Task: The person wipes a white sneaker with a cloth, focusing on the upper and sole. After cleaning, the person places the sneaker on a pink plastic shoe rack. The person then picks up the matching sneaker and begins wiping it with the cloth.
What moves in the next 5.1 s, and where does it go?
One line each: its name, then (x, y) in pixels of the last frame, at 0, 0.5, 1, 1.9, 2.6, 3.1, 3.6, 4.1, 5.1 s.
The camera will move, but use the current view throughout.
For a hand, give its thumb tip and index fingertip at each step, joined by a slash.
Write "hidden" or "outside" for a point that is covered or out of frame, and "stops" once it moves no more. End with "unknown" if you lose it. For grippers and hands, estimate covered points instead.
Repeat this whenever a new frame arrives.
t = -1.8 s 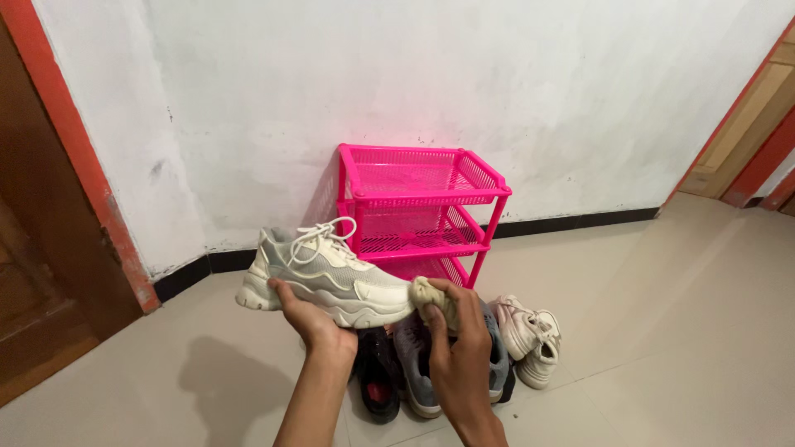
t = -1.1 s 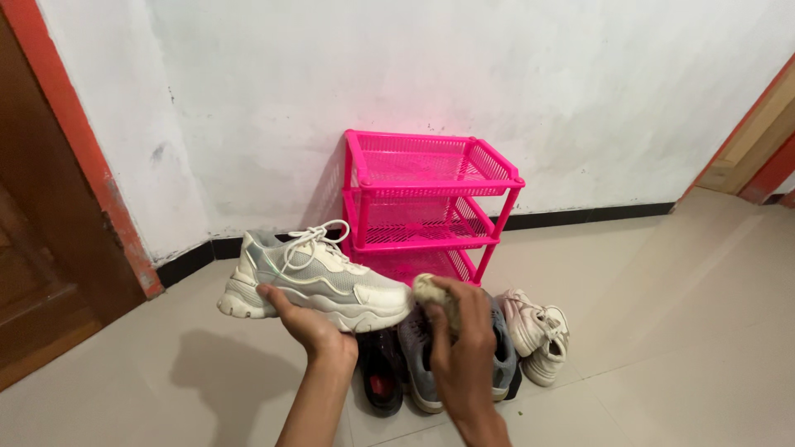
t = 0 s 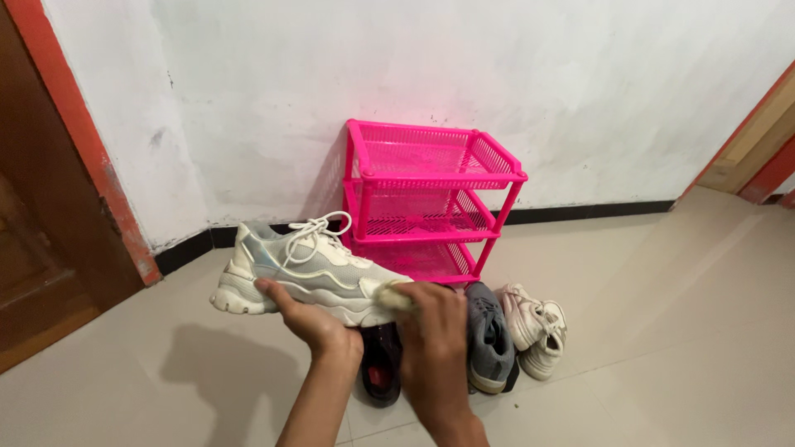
white and grey sneaker: (311, 277) (301, 274) (317, 279) (339, 280) hidden hidden hidden hidden hidden
crumpled pale yellow cloth: (394, 297) (429, 297) (420, 297) (391, 316) (429, 295) (452, 284) (403, 302) (444, 288) (427, 294)
left hand: (258, 287)/(284, 263) (241, 288)/(271, 250) (259, 286)/(291, 259) (323, 260)/(359, 249) unknown
right hand: (403, 312)/(402, 292) (432, 308)/(436, 282) (426, 308)/(427, 285) (402, 329)/(398, 304) (429, 301)/(427, 276) (448, 294)/(452, 269) (408, 318)/(404, 291) (442, 297)/(443, 270) (427, 308)/(424, 283)

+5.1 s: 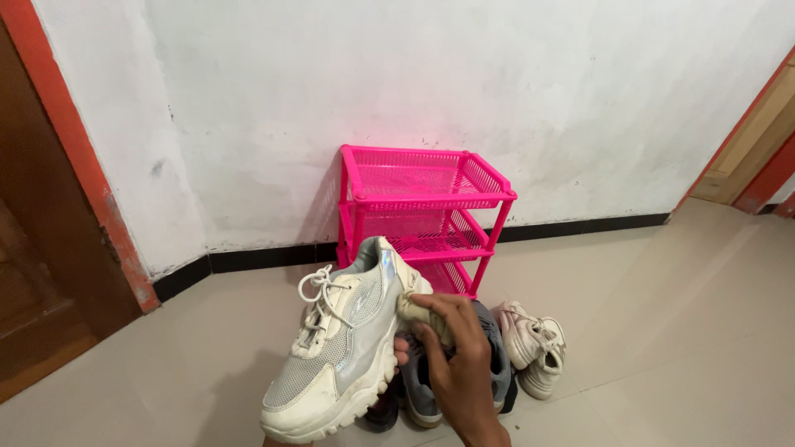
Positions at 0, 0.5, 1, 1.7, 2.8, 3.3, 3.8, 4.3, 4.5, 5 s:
white and grey sneaker: hidden hidden hidden hidden hidden hidden (374, 282) (382, 256) (385, 248) (366, 245)
crumpled pale yellow cloth: (420, 312) (438, 306) (434, 305) (453, 303) (465, 294) (416, 318) (479, 296) (457, 253) (456, 246) (405, 262)
right hand: (420, 326)/(417, 301) (436, 319)/(437, 291) (434, 319)/(433, 291) (453, 307)/(456, 285) (465, 303)/(468, 278) (413, 329)/(411, 302) (472, 298)/(478, 277) (454, 257)/(458, 238) (450, 249)/(456, 229) (412, 277)/(414, 250)

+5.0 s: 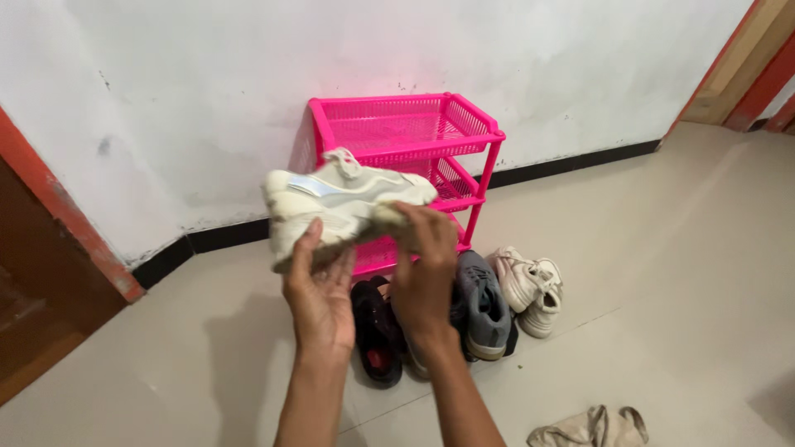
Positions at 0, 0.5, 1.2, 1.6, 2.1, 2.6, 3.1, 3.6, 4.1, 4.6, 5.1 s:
white and grey sneaker: (345, 205) (371, 236) (399, 239) (377, 250) (380, 252) (385, 255) (376, 255) (382, 256) (351, 258) stops
crumpled pale yellow cloth: (390, 219) (438, 241) (494, 242) (411, 252) (435, 262) (449, 269) (403, 270) (372, 282) (427, 251) (398, 264) (432, 258)
left hand: (306, 235)/(313, 219) (323, 263)/(337, 248) (356, 274)/(359, 253) (354, 280)/(345, 259) (359, 279)/(340, 261) (366, 285)/(345, 265) (356, 283)/(339, 264) (348, 294)/(345, 273) (316, 295)/(310, 270) (318, 291)/(318, 269) (300, 292)/(303, 271)
right hand: (399, 234)/(398, 204) (437, 247)/(437, 221) (490, 241)/(504, 228) (409, 261)/(418, 236) (430, 267)/(439, 243) (445, 267)/(452, 247) (403, 282)/(408, 252) (376, 296)/(377, 264) (422, 254)/(429, 232) (399, 275)/(400, 244) (431, 266)/(434, 240)

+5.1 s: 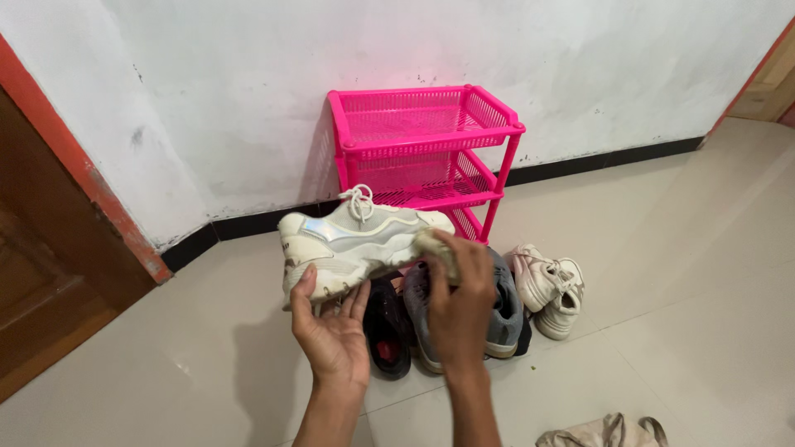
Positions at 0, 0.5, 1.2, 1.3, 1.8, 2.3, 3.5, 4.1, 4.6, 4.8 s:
white and grey sneaker: (358, 246) (369, 253) (370, 255) (368, 256) (392, 249) (457, 243) (418, 82) (401, 86) (391, 111) (391, 111)
crumpled pale yellow cloth: (436, 251) (453, 251) (477, 250) (457, 253) (462, 282) (494, 286) (492, 264) (526, 274) (520, 268) (505, 272)
left hand: (305, 280)/(312, 261) (305, 277)/(321, 269) (289, 279)/(315, 268) (285, 279)/(313, 267) (296, 279)/(350, 263) (367, 275)/(400, 273) (401, 126)/(352, 113) (401, 122)/(349, 115) (358, 155)/(316, 151) (331, 253)/(319, 242)
right hand: (435, 259)/(438, 233) (453, 254)/(456, 232) (474, 255)/(481, 230) (457, 258)/(460, 234) (494, 267)/(468, 252) (508, 264)/(508, 248) (492, 262)/(500, 257) (523, 275)/(538, 268) (518, 268)/(537, 254) (508, 269)/(520, 251)

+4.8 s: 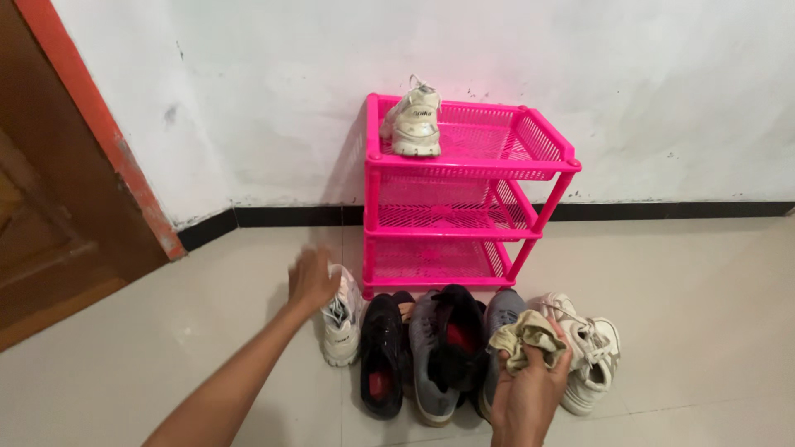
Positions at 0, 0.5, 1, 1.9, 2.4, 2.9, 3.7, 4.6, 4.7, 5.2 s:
white and grey sneaker: (340, 318) (329, 313) (306, 361) outside outside outside outside outside outside outside
crumpled pale yellow cloth: (527, 339) (495, 343) (416, 340) (414, 371) (322, 407) (500, 380) (341, 396) (398, 381) (361, 389) (332, 415)
left hand: (337, 268)/(328, 253) (339, 341)/(332, 321) (301, 309)/(296, 319) (265, 303)/(303, 348) (238, 298)/(290, 346) (270, 306)/(312, 364) (240, 297)/(283, 341) (275, 305)/(305, 350) (265, 302)/(295, 344) (236, 296)/(263, 340)
right hand: (530, 337)/(550, 317) (537, 341)/(512, 320) (424, 342)/(420, 312) (399, 371)/(422, 338) (317, 413)/(315, 371) (484, 372)/(500, 343) (335, 409)/(342, 365) (390, 386)/(406, 353) (353, 397)/(369, 358) (333, 421)/(350, 388)

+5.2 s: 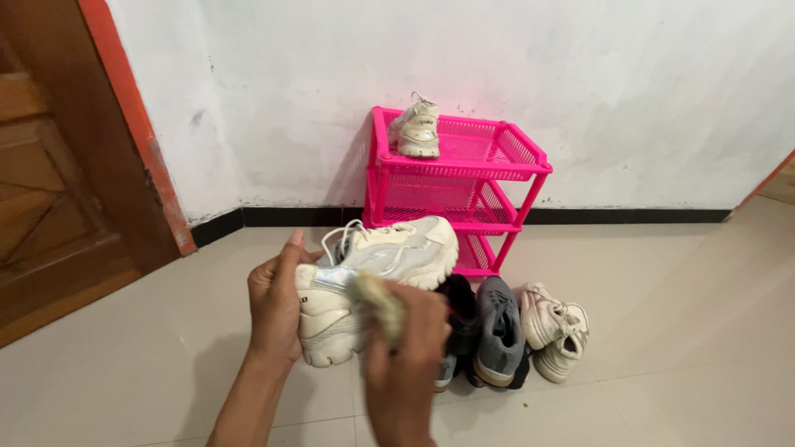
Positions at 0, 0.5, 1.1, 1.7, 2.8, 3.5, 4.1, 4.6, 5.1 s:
white and grey sneaker: (370, 277) (377, 289) (375, 291) (371, 308) (345, 309) (379, 337) (391, 330) (373, 303) (384, 325)
crumpled pale yellow cloth: (379, 305) (407, 296) (427, 295) (418, 300) (437, 297) (396, 298) (439, 291) (402, 299) (412, 291)
left hand: (295, 238)/(313, 273) (309, 244)/(326, 275) (306, 247)/(324, 280) (347, 274)/(353, 275) (355, 274)/(339, 285) (360, 273)/(389, 278) (354, 264)/(393, 272) (307, 248)/(354, 250) (365, 269)/(396, 279)
right hand: (379, 311)/(393, 286) (404, 305)/(414, 280) (423, 301)/(429, 273) (411, 300)/(416, 281) (434, 297)/(440, 283) (394, 311)/(398, 279) (436, 295)/(447, 277) (397, 306)/(402, 284) (407, 299)/(418, 272)

